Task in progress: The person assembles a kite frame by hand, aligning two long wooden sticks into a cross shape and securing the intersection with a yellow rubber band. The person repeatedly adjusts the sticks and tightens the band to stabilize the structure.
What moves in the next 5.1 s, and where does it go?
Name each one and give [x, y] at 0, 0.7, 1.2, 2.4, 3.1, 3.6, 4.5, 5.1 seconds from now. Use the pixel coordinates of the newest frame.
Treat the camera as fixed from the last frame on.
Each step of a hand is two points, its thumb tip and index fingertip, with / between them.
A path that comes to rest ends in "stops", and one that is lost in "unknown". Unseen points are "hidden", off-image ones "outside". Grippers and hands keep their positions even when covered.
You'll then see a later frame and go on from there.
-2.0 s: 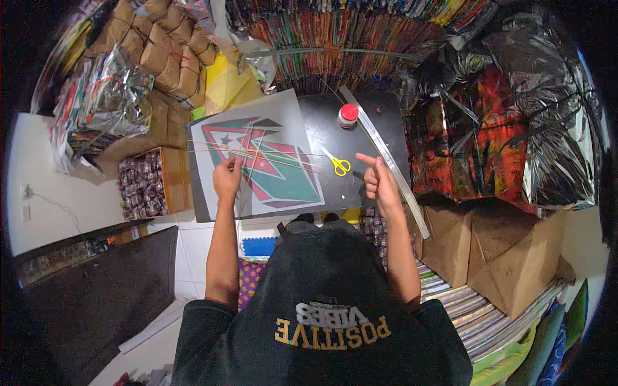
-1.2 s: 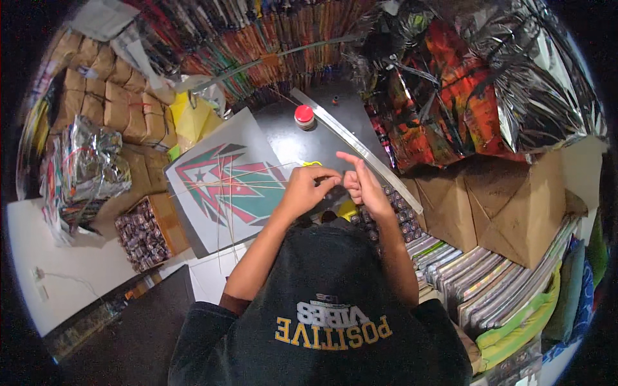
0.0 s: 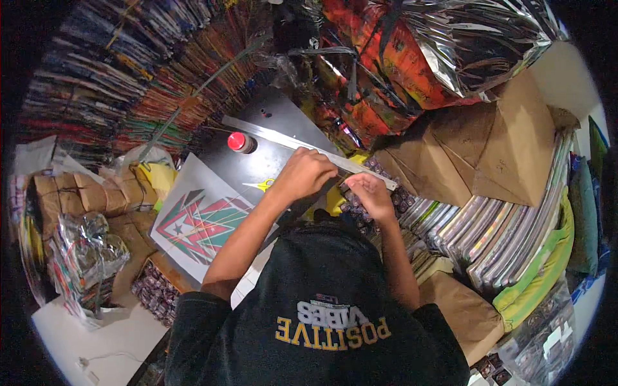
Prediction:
straight wooden spine stick: hidden [302, 144] [307, 125] [236, 192] [235, 177] [233, 181] [243, 193] [244, 197]
long thin wooden cross stick: hidden hidden [314, 158] [274, 145] [235, 136] [218, 175] [227, 183] [228, 186]
left hand: [331, 176]/[331, 172] [325, 150]/[323, 149] [330, 129]/[329, 124] [235, 194]/[235, 193] [233, 187]/[236, 180] [230, 189]/[234, 183] [241, 201]/[242, 191] [242, 205]/[243, 195]
right hand: [351, 183]/[347, 183] [368, 173]/[367, 174] [362, 169]/[361, 170] [321, 163]/[324, 162] [313, 186]/[313, 185] [299, 204]/[296, 197] [266, 199]/[264, 193] [265, 201]/[264, 196]

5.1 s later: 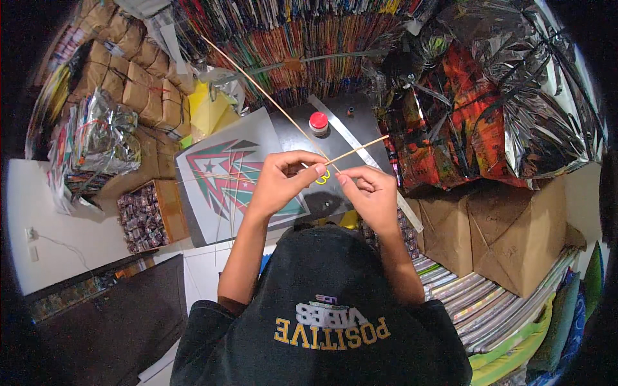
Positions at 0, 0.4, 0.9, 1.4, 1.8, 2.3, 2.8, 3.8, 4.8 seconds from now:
straight wooden spine stick: [325, 165] [325, 167] [311, 149] [307, 148] [292, 141] [285, 136] [286, 138] [316, 156] [311, 153]
long thin wooden cross stick: [317, 148] [317, 147] [311, 139] [305, 144] [291, 140] [285, 137] [288, 139] [313, 150] [309, 148]
left hand: [322, 170]/[324, 163] [324, 169]/[325, 164] [306, 157]/[307, 153] [304, 151]/[307, 149] [292, 145]/[295, 143] [282, 140]/[286, 138] [285, 141]/[289, 139] [314, 161]/[316, 155] [309, 159]/[310, 154]
right hand: [341, 179]/[341, 174] [341, 177]/[341, 172] [342, 177]/[341, 173] [338, 184]/[338, 177] [346, 190]/[347, 171] [386, 159]/[379, 156] [359, 184]/[358, 180] [342, 173]/[343, 169] [340, 174]/[339, 170]

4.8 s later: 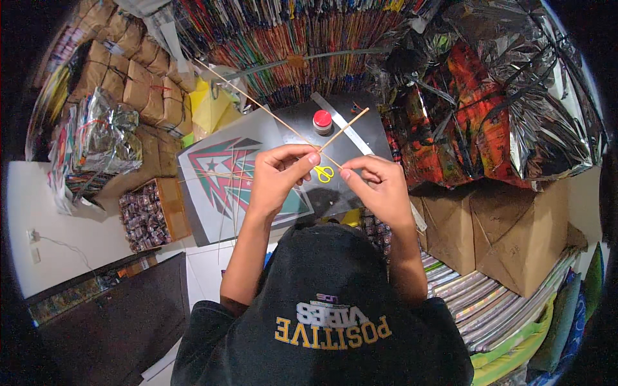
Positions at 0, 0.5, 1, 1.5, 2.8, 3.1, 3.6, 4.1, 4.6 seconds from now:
straight wooden spine stick: [317, 152] [319, 154] [301, 145] [236, 131] [315, 152] [312, 146] [332, 150] stops
long thin wooden cross stick: [315, 148] [315, 149] [300, 144] [243, 129] [313, 151] [311, 144] [330, 149] stops
left hand: [315, 159]/[316, 154] [316, 160]/[317, 157] [298, 148]/[301, 148] [233, 133]/[237, 132] [312, 157]/[314, 153] [309, 150]/[313, 147] [327, 155]/[331, 150] stops
right hand: [346, 174]/[345, 170] [344, 174]/[344, 171] [357, 173]/[354, 168] [409, 160]/[408, 149] [343, 167]/[339, 159] [356, 162]/[349, 151] [351, 159]/[354, 149] [346, 159]/[346, 155] [363, 153]/[364, 152]

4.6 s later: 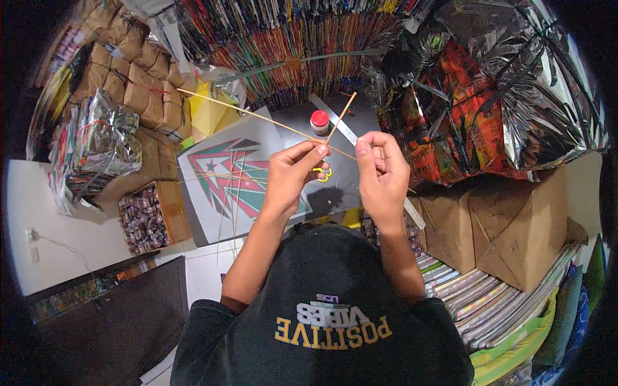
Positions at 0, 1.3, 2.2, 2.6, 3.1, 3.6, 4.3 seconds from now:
straight wooden spine stick: [325, 144] [323, 143] [256, 127] [240, 128] [237, 128] stops
long thin wooden cross stick: [323, 143] [321, 142] [260, 127] [247, 127] [244, 126] stops
left hand: [322, 148]/[327, 146] [319, 148]/[324, 147] [253, 130]/[258, 126] [237, 130]/[242, 127] [233, 129]/[238, 127] stops
right hand: [359, 146]/[359, 145] [342, 155]/[345, 152] [376, 162]/[378, 160] [397, 156]/[398, 154] [397, 154]/[399, 148] [401, 149]/[405, 144] [406, 149]/[407, 147]

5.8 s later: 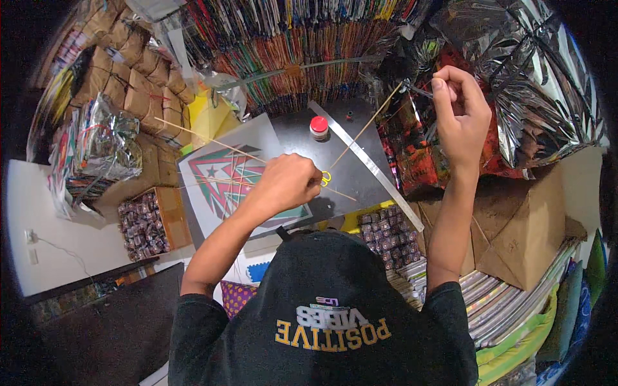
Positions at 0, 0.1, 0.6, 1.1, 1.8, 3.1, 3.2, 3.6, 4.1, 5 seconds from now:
straight wooden spine stick: [266, 162] [267, 163] [288, 128] [308, 137] [311, 140] [313, 146] [313, 146] [313, 146] [286, 148] [220, 158]
long thin wooden cross stick: [326, 171] [327, 173] [288, 128] [307, 135] [308, 137] [310, 144] [311, 144] [310, 145] [280, 142] [273, 141]
left hand: [310, 186]/[313, 182] [312, 186]/[314, 182] [288, 132]/[291, 135] [305, 139]/[309, 141] [308, 143]/[311, 141] [309, 149]/[312, 145] [309, 150]/[312, 146] [309, 151]/[313, 151] [281, 151]/[282, 155] [272, 150]/[268, 150]
right hand: [439, 82]/[440, 76] [438, 80]/[438, 75] [388, 134]/[388, 129] [336, 161]/[337, 157] [340, 160]/[343, 155] [340, 165]/[340, 159] [340, 166]/[340, 160] [339, 166]/[340, 162] [407, 142]/[407, 135] [432, 135]/[434, 130]

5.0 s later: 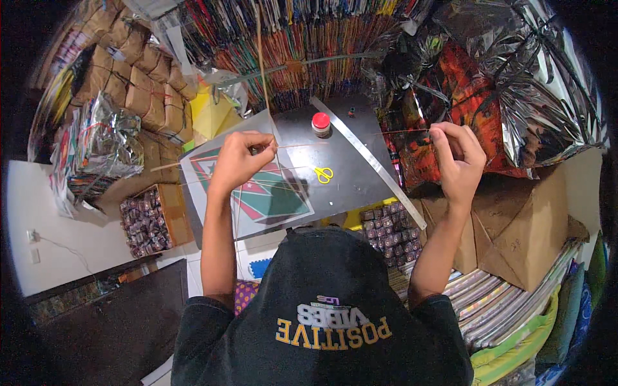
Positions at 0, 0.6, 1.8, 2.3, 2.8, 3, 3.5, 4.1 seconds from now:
straight wooden spine stick: [220, 155] [212, 152] [209, 115] [237, 123] [232, 160] [234, 163] [230, 164] [292, 136]
long thin wooden cross stick: [273, 138] [264, 136] [216, 116] [257, 142] [298, 169] [299, 175] [297, 149] [292, 136]
thin red thread: [401, 131] [393, 128] [353, 146] [374, 133] [397, 119] [392, 121] hidden hidden
left hand: [272, 148]/[269, 147] [264, 151]/[262, 151] [207, 119]/[211, 120] [230, 128]/[234, 134] [287, 179]/[287, 175] [287, 186]/[289, 178] [286, 171]/[287, 166] [289, 138]/[293, 137]
right hand: [435, 132]/[438, 127] [436, 127]/[437, 124] [379, 155]/[380, 152] [402, 148]/[402, 145] [436, 106]/[438, 98] [430, 104]/[431, 96] [425, 114]/[425, 108] [331, 162]/[336, 153]

